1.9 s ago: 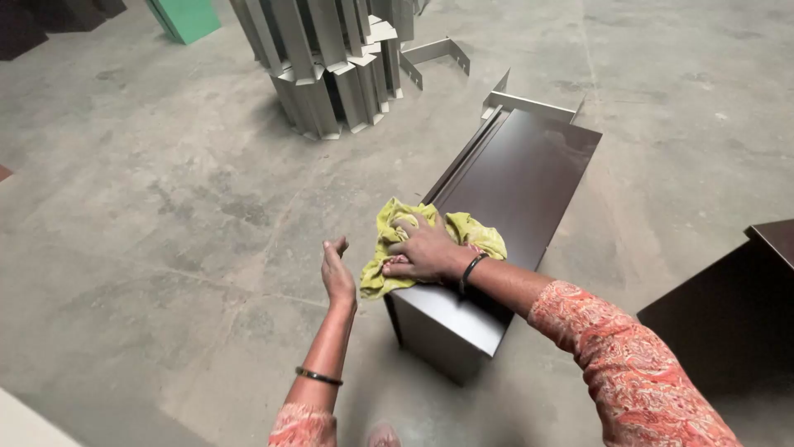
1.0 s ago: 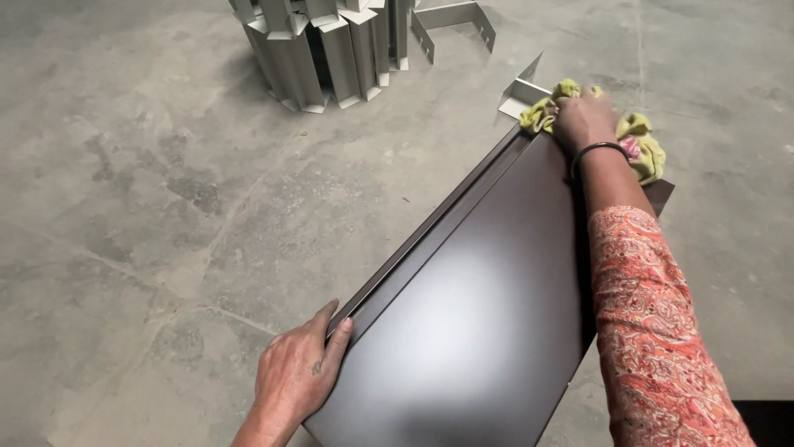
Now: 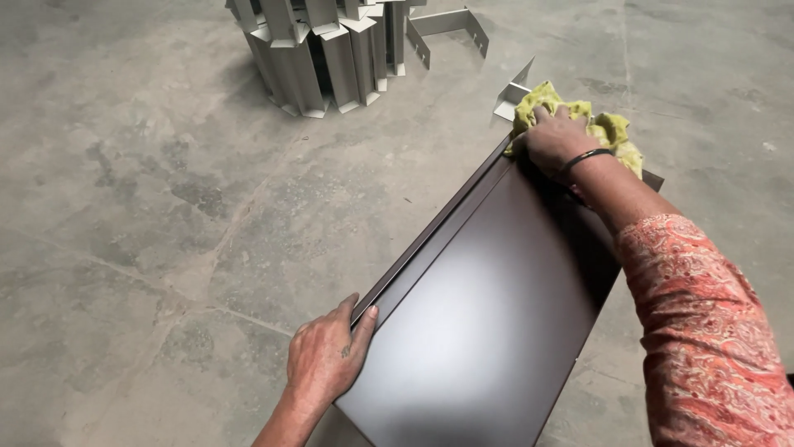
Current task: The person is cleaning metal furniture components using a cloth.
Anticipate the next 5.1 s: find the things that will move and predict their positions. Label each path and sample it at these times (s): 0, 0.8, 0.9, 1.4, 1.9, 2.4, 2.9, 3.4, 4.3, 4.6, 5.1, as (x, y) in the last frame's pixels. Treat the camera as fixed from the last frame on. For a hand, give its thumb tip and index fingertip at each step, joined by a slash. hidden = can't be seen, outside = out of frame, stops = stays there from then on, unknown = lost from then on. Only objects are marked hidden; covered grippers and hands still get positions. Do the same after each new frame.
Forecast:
yellow and pink cloth: (573, 127) (591, 123) (596, 122) (594, 127) (568, 144) (522, 224) (445, 296) (383, 338) outside outside (640, 348)
dark brown metal drawer box: (490, 298) (487, 290) (485, 289) (485, 284) (467, 330) (498, 406) (498, 406) (498, 406) (498, 406) (538, 397) (531, 345)
left hand: (373, 312)/(351, 301) (367, 309)/(347, 303) (366, 310)/(347, 305) (370, 306)/(349, 301) (369, 314)/(347, 307) (292, 337)/(313, 299) (242, 342)/(266, 323) (200, 360)/(228, 342) (291, 339)/(296, 323) (381, 328)/(375, 300) (406, 308)/(385, 285)
right hand: (531, 149)/(516, 146) (547, 132)/(523, 131) (538, 122)/(533, 115) (528, 128)/(544, 118) (508, 159)/(514, 151) (456, 242)/(472, 232) (387, 317)/(393, 309) (311, 376)/(321, 348) outside outside (661, 311)/(659, 274)

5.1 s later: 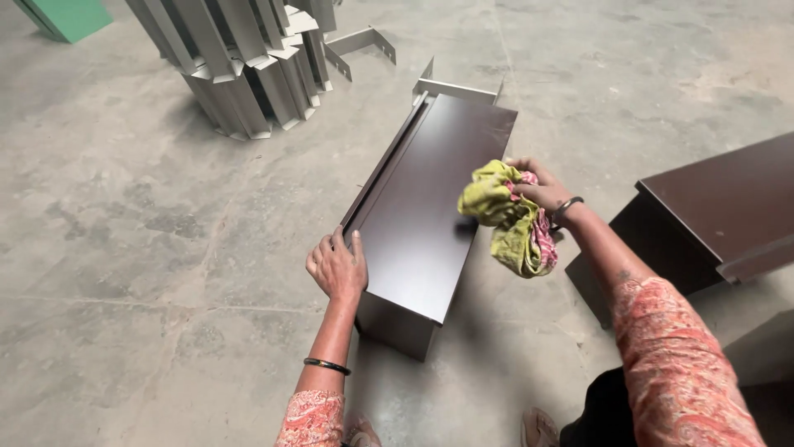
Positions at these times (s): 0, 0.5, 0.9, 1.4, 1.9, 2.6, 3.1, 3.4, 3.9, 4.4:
yellow and pink cloth: (509, 217) (483, 212) (552, 192) (532, 210) (435, 242) (404, 241) (474, 109) (487, 129) (417, 251) (382, 177)
dark brown metal drawer box: (428, 217) (423, 216) (436, 201) (432, 204) (424, 201) (427, 190) (417, 193) (411, 199) (419, 195) (419, 195)
left hand: (355, 236)/(337, 228) (351, 238)/(334, 230) (354, 231)/(338, 223) (353, 229)/(338, 221) (342, 230)/(333, 225) (324, 238)/(321, 224) (324, 229)/(327, 226) (324, 232)/(325, 225) (295, 240)/(315, 216) (313, 225)/(305, 210)
right hand: (511, 188)/(507, 168) (484, 181)/(471, 168) (548, 188)/(556, 171) (538, 200)/(547, 179) (416, 251)/(395, 218) (383, 279)/(369, 257) (438, 118)/(446, 99) (455, 132)/(463, 116) (396, 280)/(387, 260) (351, 197)/(343, 177)

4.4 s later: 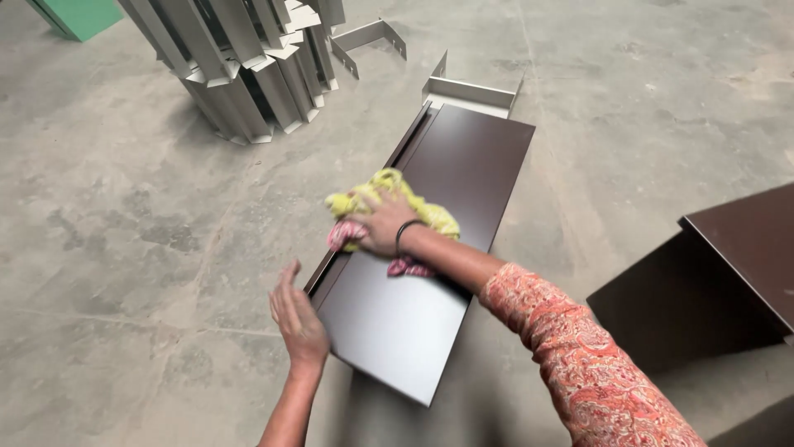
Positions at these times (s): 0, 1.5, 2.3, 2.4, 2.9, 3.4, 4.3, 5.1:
yellow and pink cloth: (391, 219) (395, 342) (505, 128) (491, 130) (394, 236) (470, 224) (402, 216) (489, 173)
dark brown metal drawer box: (428, 242) (428, 242) (421, 234) (423, 234) (440, 246) (408, 257) (418, 257) (415, 234)
left hand: (298, 291)/(292, 266) (269, 309)/(271, 283) (359, 282)/(341, 260) (359, 281)/(341, 261) (357, 278)/(325, 249) (389, 308)/(359, 270) (385, 316)/(339, 273) (374, 297)/(341, 259)
right hand: (353, 243)/(345, 216) (363, 379)/(348, 353) (468, 130)/(475, 111) (456, 136)/(461, 116) (358, 259)/(352, 230) (446, 233)/(448, 205) (365, 235)/(364, 210) (458, 185)/(461, 161)

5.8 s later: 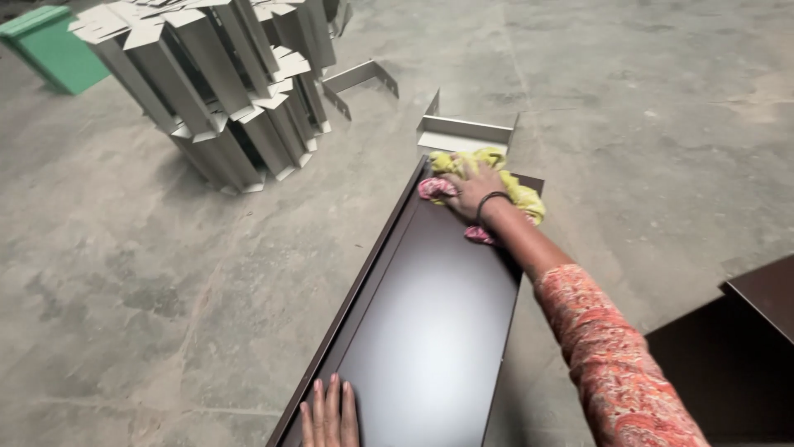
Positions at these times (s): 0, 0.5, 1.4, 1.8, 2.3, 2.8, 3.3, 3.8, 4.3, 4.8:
yellow and pink cloth: (481, 186) (385, 313) outside outside (280, 438) (332, 416) (411, 391) (340, 292) (449, 208) (451, 276)
dark brown metal drawer box: (422, 310) (418, 306) (404, 325) (384, 327) (361, 307) (346, 306) (360, 320) (350, 286) (341, 272) (356, 286)
left hand: (359, 421)/(343, 386) (364, 395)/(310, 350) (315, 361)/(290, 337) (292, 351)/(263, 326) (225, 325)/(215, 322) (271, 341)/(274, 314) (334, 350)/(330, 299) (295, 338)/(291, 269) (284, 326)/(299, 259) (305, 311)/(301, 253)
right hand: (442, 201)/(444, 173) (349, 351)/(336, 317) outside outside outside outside/(318, 409) (401, 400)/(412, 368) (323, 316)/(311, 288) (435, 186)/(451, 175) (439, 252)/(457, 248)

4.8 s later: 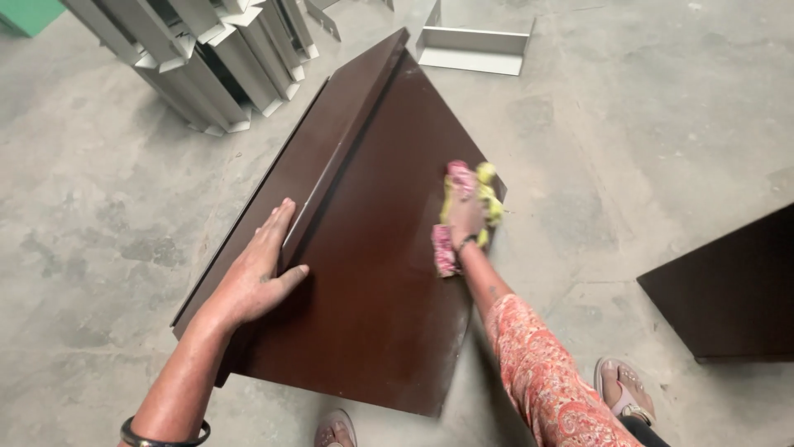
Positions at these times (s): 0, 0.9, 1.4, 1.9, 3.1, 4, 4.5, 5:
yellow and pink cloth: (468, 211) (480, 182) (447, 338) (393, 345) (472, 260) (420, 96) (492, 199) (413, 374)
dark brown metal drawer box: (360, 236) (370, 228) (372, 233) (372, 220) (369, 231) (361, 215) (352, 230) (366, 238)
left hand: (303, 270)/(289, 200) (294, 265)/(287, 200) (292, 266)/(285, 199) (298, 259)/(285, 199) (309, 253)/(288, 201) (310, 282)/(301, 199) (292, 267)/(287, 197) (308, 265)/(298, 205)
right hand: (453, 185)/(473, 178) (460, 169)/(478, 156) (423, 348)/(432, 321) (374, 367)/(383, 333) (446, 248)/(461, 226) (392, 113)/(400, 72) (476, 173)/(490, 160) (384, 384)/(381, 362)

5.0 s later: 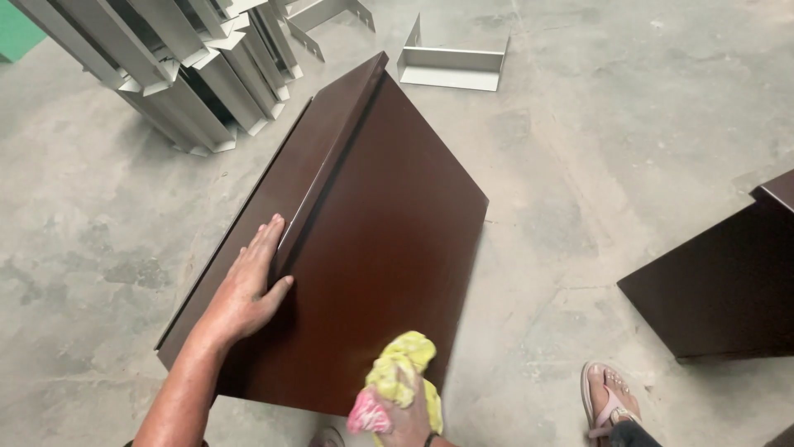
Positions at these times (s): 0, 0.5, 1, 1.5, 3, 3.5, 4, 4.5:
yellow and pink cloth: (401, 385) (469, 264) (332, 257) (469, 256) (545, 392) (575, 409) (618, 368) (664, 367)
dark brown metal drawer box: (347, 248) (347, 240) (350, 230) (340, 246) (415, 283) stops
left hand: (288, 278)/(277, 216) (294, 282)/(266, 212) (280, 263)/(266, 210) (274, 279)/(262, 210) (350, 424)/(299, 362) outside (562, 363)/(536, 363) (597, 311)/(599, 325)
right hand: (371, 397)/(368, 374) (448, 248)/(465, 229) (302, 302)/(296, 265) (454, 234)/(471, 220) (582, 342)/(533, 333) (619, 353)/(560, 342) (707, 304)/(688, 309) (759, 339)/(782, 322)

